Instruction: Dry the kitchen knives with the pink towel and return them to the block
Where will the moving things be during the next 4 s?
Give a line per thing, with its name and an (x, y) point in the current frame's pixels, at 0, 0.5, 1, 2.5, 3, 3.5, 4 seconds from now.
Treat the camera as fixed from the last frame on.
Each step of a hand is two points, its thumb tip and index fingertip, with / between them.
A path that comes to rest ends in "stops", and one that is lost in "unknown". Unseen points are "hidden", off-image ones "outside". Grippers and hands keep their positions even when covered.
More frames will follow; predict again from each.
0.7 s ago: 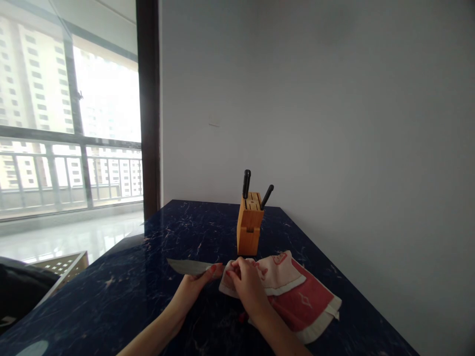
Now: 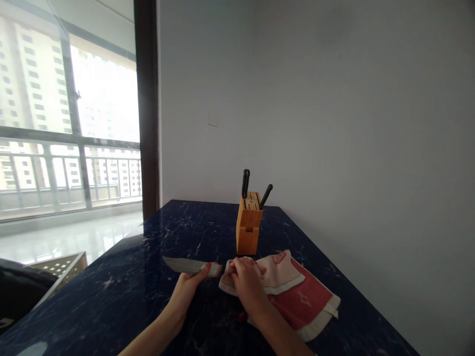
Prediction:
large knife with steel and black handle: (206, 267) (206, 267) (197, 265) (207, 269) (205, 266) (194, 264) (194, 262)
left hand: (213, 264)/(216, 264) (214, 264)/(217, 263) (206, 261)/(209, 260) (217, 269)/(221, 263) (213, 263)/(217, 262) (202, 260)/(205, 261) (198, 259)/(201, 261)
right hand: (237, 272)/(229, 271) (238, 272)/(229, 271) (246, 264)/(241, 262) (235, 271)/(229, 271) (242, 269)/(234, 269) (246, 264)/(239, 264) (232, 266)/(235, 252)

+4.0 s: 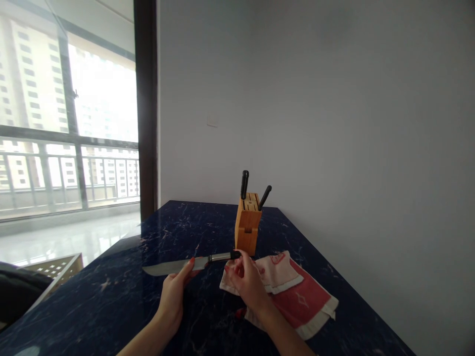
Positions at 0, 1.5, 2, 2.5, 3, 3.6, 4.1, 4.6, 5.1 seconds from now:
large knife with steel and black handle: (193, 263) (272, 180) (256, 195) (256, 199) stops
small black-handled knife: (261, 204) (261, 204) (261, 204) (260, 202) (269, 182) (203, 265) (194, 260) (213, 254) (225, 268)
left hand: (197, 260)/(199, 262) (206, 260)/(213, 286) (205, 261)/(214, 286) (207, 262)/(214, 286) (210, 264)/(218, 288) (216, 268)/(227, 269) (206, 266)/(211, 266) (210, 266)/(215, 263) (217, 279)/(221, 280)
right hand: (230, 267)/(233, 252) (280, 153)/(286, 163) (251, 188)/(259, 186) (255, 197)/(262, 196) (283, 170)/(284, 168) (222, 270)/(225, 268) (229, 282)/(224, 277) (247, 276)/(239, 274) (240, 261)/(240, 266)

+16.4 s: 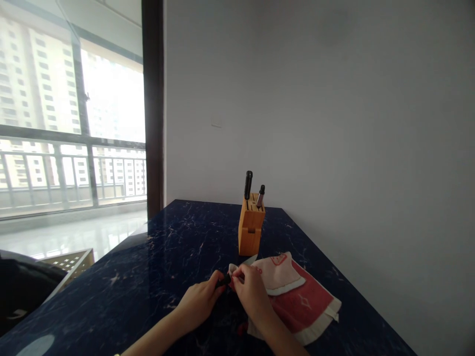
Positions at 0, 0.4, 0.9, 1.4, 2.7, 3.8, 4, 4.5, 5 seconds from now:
right hand: (237, 276)/(234, 280) (237, 273)/(233, 277) (238, 275)/(234, 279) (237, 273)/(234, 274) (238, 276)/(234, 279) (238, 274)/(234, 275) (238, 276)/(234, 276) (244, 262)/(242, 263) (240, 269)/(237, 272)

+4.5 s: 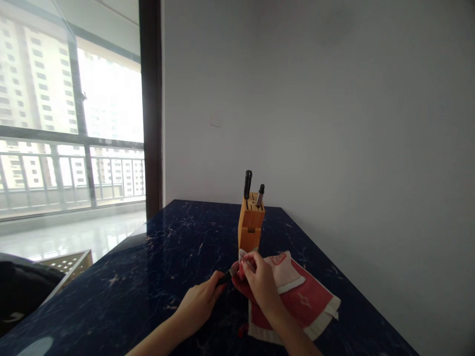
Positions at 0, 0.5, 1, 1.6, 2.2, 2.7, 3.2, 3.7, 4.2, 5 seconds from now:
right hand: (245, 262)/(242, 263) (241, 269)/(237, 272) (240, 273)/(236, 273) (242, 270)/(235, 267) (245, 265)/(239, 262) (260, 250)/(257, 250) (259, 250)/(260, 250) (251, 254)/(251, 255) (257, 252)/(256, 253) (249, 257)/(248, 258)

